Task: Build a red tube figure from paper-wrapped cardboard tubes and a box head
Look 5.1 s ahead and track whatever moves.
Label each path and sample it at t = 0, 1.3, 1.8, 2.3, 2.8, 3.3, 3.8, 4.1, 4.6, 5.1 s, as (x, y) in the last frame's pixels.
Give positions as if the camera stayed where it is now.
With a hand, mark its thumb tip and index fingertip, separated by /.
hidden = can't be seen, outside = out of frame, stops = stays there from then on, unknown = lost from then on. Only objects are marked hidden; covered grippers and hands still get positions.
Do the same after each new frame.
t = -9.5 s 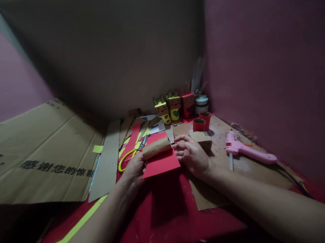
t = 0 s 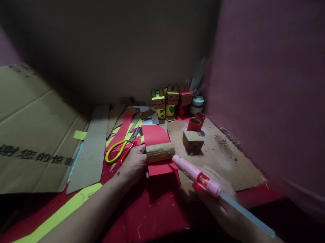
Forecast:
red paper sheet: (158, 140) (158, 142) (155, 162) (159, 168) (162, 141) (164, 168) (167, 155) (166, 143) (162, 147) (160, 149)
brown cardboard tube: (160, 153) (157, 151) (153, 148) (157, 153) (161, 155) (162, 155) (166, 141) (166, 129) (163, 136) (159, 137)
pink hot glue gun: (199, 178) (224, 169) (222, 141) (229, 146) stops
left hand: (162, 156)/(165, 146) (162, 153)/(167, 143) (157, 149)/(161, 140) (164, 155)/(166, 150) (170, 157)/(173, 160) (169, 157)/(175, 149) (152, 141)/(155, 140) (150, 149)/(151, 143) (147, 147)/(147, 149) (149, 148)/(145, 146)
right hand: (195, 183)/(182, 160) (217, 174)/(208, 154) (230, 146)/(222, 133) (181, 170)/(171, 158) (176, 162)/(174, 162) (183, 161)/(177, 159) (175, 147)/(168, 141) (173, 137)/(169, 130) (170, 147)/(164, 146) (169, 149)/(164, 151)

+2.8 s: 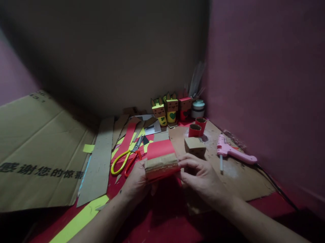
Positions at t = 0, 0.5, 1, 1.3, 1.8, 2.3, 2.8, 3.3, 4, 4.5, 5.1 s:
red paper sheet: (161, 151) (165, 179) (167, 165) (164, 154) (161, 157) (160, 159) stops
brown cardboard tube: (161, 166) (162, 165) (166, 151) (164, 140) (162, 146) (159, 148) stops
left hand: (170, 167)/(173, 170) (169, 167)/(175, 158) (151, 152)/(156, 150) (150, 161)/(150, 154) (147, 158)/(147, 160) (149, 160)/(145, 157) (151, 159)/(147, 160) (150, 162)/(148, 162) (151, 160)/(147, 163) (153, 160)/(148, 162) (152, 159)/(145, 163)
right hand: (176, 172)/(175, 172) (183, 171)/(176, 169) (174, 157)/(167, 151) (172, 148)/(167, 140) (170, 157)/(164, 156) (169, 159)/(164, 161) (173, 165)/(162, 163) (166, 165)/(162, 159) (166, 161)/(165, 166) (166, 160)/(164, 162) (168, 158)/(175, 172)

